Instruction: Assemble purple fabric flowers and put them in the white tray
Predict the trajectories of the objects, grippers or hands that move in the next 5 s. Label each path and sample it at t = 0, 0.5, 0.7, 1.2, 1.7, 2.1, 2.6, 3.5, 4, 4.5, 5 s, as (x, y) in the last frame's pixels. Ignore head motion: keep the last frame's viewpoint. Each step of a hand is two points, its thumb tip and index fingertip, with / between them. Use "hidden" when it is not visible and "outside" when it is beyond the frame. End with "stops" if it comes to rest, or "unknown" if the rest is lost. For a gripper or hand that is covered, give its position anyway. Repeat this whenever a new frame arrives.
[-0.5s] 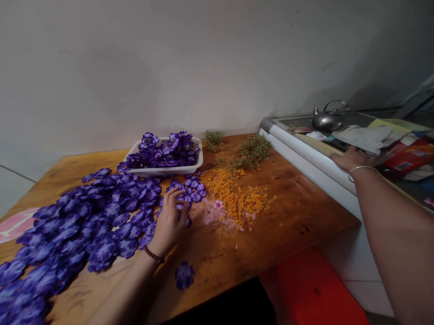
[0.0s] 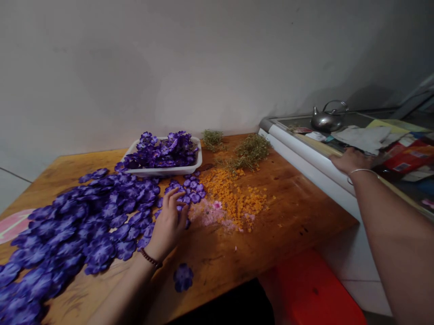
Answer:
green branched plastic stem: hidden hidden hidden hidden hidden hidden (235, 167) (214, 192) (208, 200) (201, 207) (196, 209)
left hand: (186, 206)/(185, 194) (187, 208)/(188, 196) (187, 207)/(188, 196) (191, 209)/(191, 197) (194, 211)/(195, 199) (198, 213)/(199, 201) (198, 215)/(200, 202) (188, 201)/(199, 192) (193, 204)/(191, 206) (189, 201)/(187, 203) (193, 203)/(191, 203)

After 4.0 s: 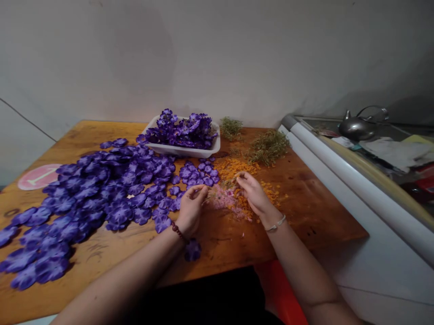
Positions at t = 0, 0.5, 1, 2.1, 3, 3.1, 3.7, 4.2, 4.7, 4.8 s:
green branched plastic stem: (224, 186) (216, 191) (212, 192) (220, 180) (218, 181) (218, 184) (221, 180) (227, 175) stops
purple fabric petal: hidden hidden hidden hidden (197, 201) (196, 202) (205, 204) (204, 214) stops
purple fabric petal: hidden hidden hidden hidden (213, 189) (213, 196) (213, 205) stops
left hand: (210, 186)/(205, 188) (206, 183)/(202, 185) (210, 186)/(206, 186) (166, 172)/(165, 176) (205, 185)/(197, 193) (205, 184)/(192, 193) (203, 208)/(211, 187) (190, 186)/(191, 184) (194, 199)/(194, 200) (196, 194)/(196, 195)
right hand: (234, 178)/(236, 178) (246, 174)/(247, 161) (213, 191)/(218, 194) (215, 178)/(223, 180) (208, 187)/(222, 186) (208, 195)/(222, 189) (214, 187)/(225, 186) (219, 178)/(233, 178) (219, 177)/(232, 179) (218, 178)/(230, 180)

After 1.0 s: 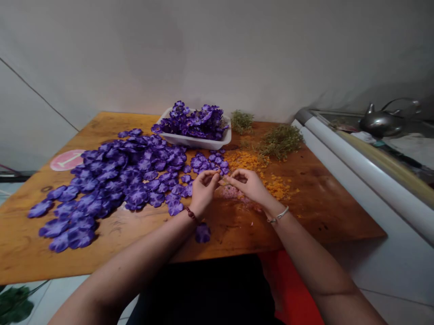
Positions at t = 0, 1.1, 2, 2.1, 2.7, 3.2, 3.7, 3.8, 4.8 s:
green branched plastic stem: (223, 180) (231, 170) (228, 171) (228, 173) (232, 170) (238, 165) (238, 166) (237, 167) (227, 173)
purple fabric petal: hidden hidden (207, 189) (207, 189) (216, 192) (215, 202) stops
purple fabric petal: hidden hidden (223, 178) (223, 185) (223, 194) stops
small purple fabric petal: hidden hidden hidden hidden hidden (206, 190) (208, 190) (211, 183) (221, 181)
left hand: (222, 173)/(217, 174) (178, 161)/(177, 165) (216, 174)/(207, 181) (216, 173)/(203, 181) (214, 196)/(221, 177) (201, 175)/(202, 173) (204, 188)/(204, 189) (207, 182)/(207, 183) (218, 184)/(220, 180)
right hand: (224, 179)/(229, 183) (227, 167)/(234, 169) (219, 175)/(232, 176) (219, 183)/(232, 179) (225, 177)/(235, 176) (230, 167)/(243, 169) (230, 167)/(242, 170) (229, 168)/(241, 171) (221, 177)/(232, 176)

